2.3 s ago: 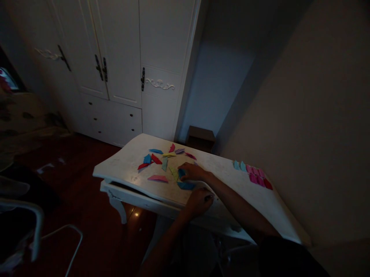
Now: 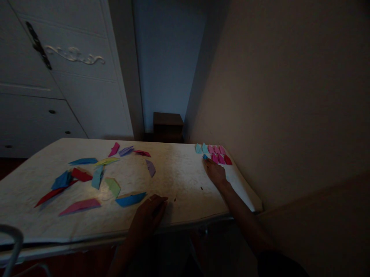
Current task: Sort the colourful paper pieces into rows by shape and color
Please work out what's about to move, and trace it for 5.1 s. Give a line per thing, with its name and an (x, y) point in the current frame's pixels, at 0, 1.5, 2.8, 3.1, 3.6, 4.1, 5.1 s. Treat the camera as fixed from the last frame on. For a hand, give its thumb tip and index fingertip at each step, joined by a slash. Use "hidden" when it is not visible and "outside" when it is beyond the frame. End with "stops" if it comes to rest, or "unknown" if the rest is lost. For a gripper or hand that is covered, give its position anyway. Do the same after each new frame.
blue paper sailboat: (62, 181) (62, 181) (62, 181) (61, 181) (49, 180) (83, 175) (199, 159)
left hand: (165, 204)/(168, 201) (164, 204)/(168, 201) (55, 172)/(54, 168) (68, 183)/(61, 179) (54, 184)/(50, 180) (80, 184)/(82, 175) (202, 164)/(196, 160)
right hand: (208, 165)/(204, 160) (206, 166)/(208, 161) (197, 182)/(197, 181) (197, 183)/(197, 181) (197, 183)/(198, 180) (196, 182)/(196, 180) (197, 188)/(193, 190)

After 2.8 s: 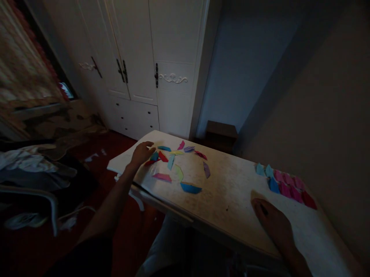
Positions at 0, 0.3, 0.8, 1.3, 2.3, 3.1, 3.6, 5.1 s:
blue paper sailboat: (154, 156) (154, 155) (151, 153) (171, 156) (260, 179) stops
left hand: (156, 149)/(155, 147) (158, 158)/(154, 154) (153, 156)/(150, 153) (171, 161)/(170, 156) (263, 186)/(255, 178) (270, 189)/(262, 176) (256, 188)/(256, 181) (209, 195)/(212, 200)
right hand: (254, 202)/(252, 201) (254, 203)/(253, 202) (253, 203)/(253, 201) (253, 202)/(252, 200) (254, 209)/(248, 208) (258, 208)/(250, 205) (265, 208)/(256, 205) (181, 151)/(191, 147)

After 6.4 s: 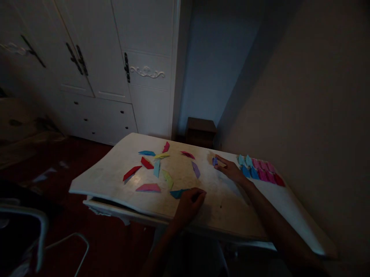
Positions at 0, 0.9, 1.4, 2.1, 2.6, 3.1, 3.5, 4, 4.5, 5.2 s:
purple paper sailboat: (216, 162) (227, 170) (234, 167) stops
long flat blue paper boat: (177, 194) (177, 194) (177, 194) (177, 194) (177, 194) (177, 194) (179, 195) (182, 192) (179, 193) (276, 200)
left hand: (204, 195)/(207, 197) (205, 192)/(204, 192) (206, 192)/(203, 191) (209, 193)/(206, 193) (208, 193)/(205, 193) (206, 193)/(204, 193) (202, 196)/(203, 195) (182, 198)/(179, 191) (178, 200)/(175, 192) (261, 200)/(256, 193)
right hand: (215, 166)/(215, 156) (227, 177)/(224, 170) (228, 174)/(231, 166) (226, 175)/(230, 167) (229, 173)/(233, 166) (232, 177)/(226, 173) (226, 190)/(220, 189) (226, 204)/(223, 206) (228, 205)/(224, 207) (236, 217)/(229, 219)

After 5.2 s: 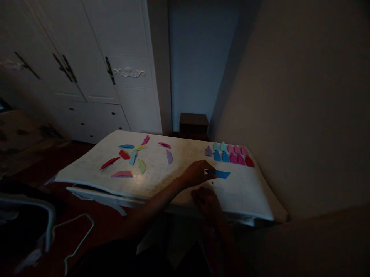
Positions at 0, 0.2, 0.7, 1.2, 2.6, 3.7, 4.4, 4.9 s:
long flat blue paper boat: (221, 174) (235, 172) (250, 170) stops
long flat blue paper boat: (127, 146) (127, 146) (127, 146) (127, 146) (127, 146) (137, 140) (209, 164) (225, 172)
left hand: (215, 176)/(214, 171) (232, 174)/(231, 170) (248, 173)/(245, 170) (247, 176)/(245, 167) (166, 192)/(167, 192) (165, 193)/(167, 192) (162, 187)/(165, 187) (164, 186)/(166, 184)
right hand: (193, 193)/(190, 196) (201, 192)/(197, 195) (215, 194)/(210, 197) (215, 194)/(210, 196) (131, 149)/(130, 147) (135, 137)/(140, 141) (214, 164)/(217, 170) (237, 176)/(235, 178)

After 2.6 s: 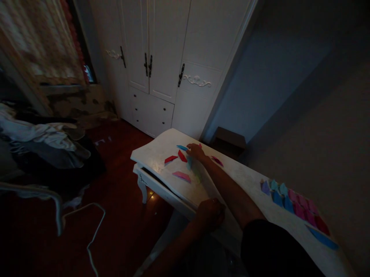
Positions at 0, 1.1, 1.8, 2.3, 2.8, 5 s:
long flat blue paper boat: (182, 148) (202, 147) (282, 206) (296, 223) (293, 217) (294, 219)
left hand: (222, 212)/(222, 213) (222, 214)/(223, 213) (225, 208)/(225, 207) (227, 207)/(225, 205) (227, 207)/(225, 203) (274, 251)/(274, 243)
right hand: (188, 151)/(186, 148) (203, 144)/(202, 149) (290, 210)/(288, 217) (317, 237)/(307, 236) (285, 222)/(286, 217) (217, 199)/(223, 205)

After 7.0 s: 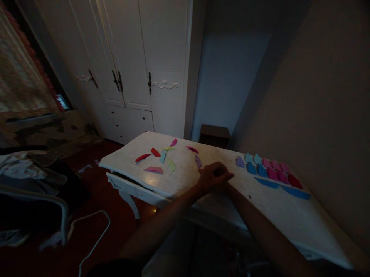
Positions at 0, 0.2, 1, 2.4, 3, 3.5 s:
long flat red paper boat: (143, 157) (143, 157) (143, 157) (170, 154) (247, 181) (243, 174)

